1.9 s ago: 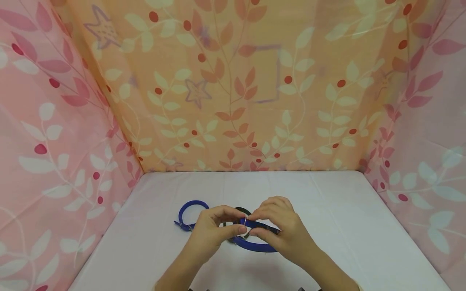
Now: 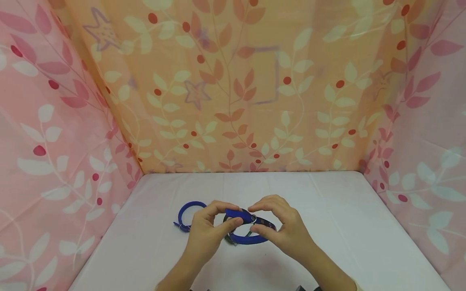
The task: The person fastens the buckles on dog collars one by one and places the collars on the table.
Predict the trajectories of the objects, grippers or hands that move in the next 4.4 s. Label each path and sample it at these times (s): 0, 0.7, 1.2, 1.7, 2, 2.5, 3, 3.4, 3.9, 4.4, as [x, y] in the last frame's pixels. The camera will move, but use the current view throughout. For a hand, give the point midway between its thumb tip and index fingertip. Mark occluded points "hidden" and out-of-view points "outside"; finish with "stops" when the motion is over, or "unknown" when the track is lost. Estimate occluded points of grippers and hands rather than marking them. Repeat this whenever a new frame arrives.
left hand: [239, 215] [235, 210] [247, 217] [251, 221] [250, 218] [247, 215] [247, 217] [248, 219] [251, 223] [246, 219]
right hand: [250, 221] [251, 219] [253, 219] [260, 211] [263, 207] [267, 207] [268, 216] [260, 220] [255, 225] [253, 222]

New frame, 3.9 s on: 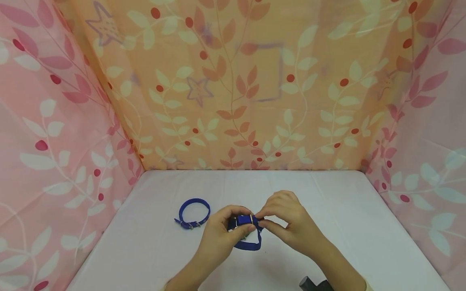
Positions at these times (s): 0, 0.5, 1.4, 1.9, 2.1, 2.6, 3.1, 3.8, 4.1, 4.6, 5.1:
blue dog collar with metal buckle: [247, 230] [247, 227] [254, 223] [254, 220] [254, 221] [258, 215] [257, 216] [255, 218] [255, 219] [257, 225] [256, 223]
left hand: [253, 221] [247, 217] [237, 210] [231, 206] [229, 205] [237, 206] [249, 215] [249, 216] [248, 214] [253, 218] [247, 212]
right hand: [257, 223] [254, 221] [258, 217] [259, 216] [259, 216] [265, 210] [262, 210] [260, 211] stops

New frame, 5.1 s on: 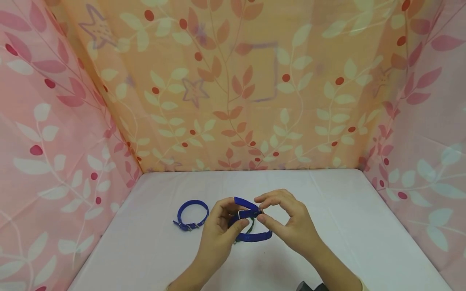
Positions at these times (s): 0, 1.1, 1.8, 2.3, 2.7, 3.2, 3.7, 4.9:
blue dog collar with metal buckle: [253, 223] [245, 226] [244, 229] [245, 227] [246, 228] [243, 225] [245, 218] [249, 211]
left hand: [243, 213] [245, 216] [246, 217] [248, 220] [249, 221] [239, 213] [232, 210] [231, 204]
right hand: [258, 215] [257, 216] [258, 221] [255, 218] [253, 220] [256, 227] [261, 218] [266, 222]

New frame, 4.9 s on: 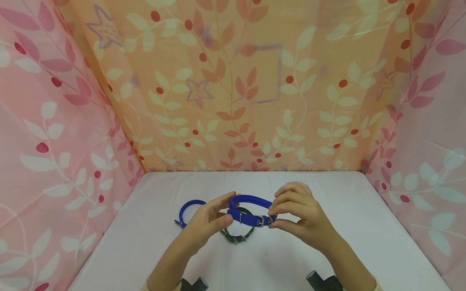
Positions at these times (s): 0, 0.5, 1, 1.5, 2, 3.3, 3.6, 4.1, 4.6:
blue dog collar with metal buckle: [252, 211] [253, 211] [253, 207] [266, 204] [280, 211] [293, 220] stops
left hand: [234, 204] [236, 207] [237, 204] [250, 204] [264, 212] [280, 221] stops
right hand: [269, 222] [267, 210] [269, 205] [280, 203] [294, 212] [306, 221] stops

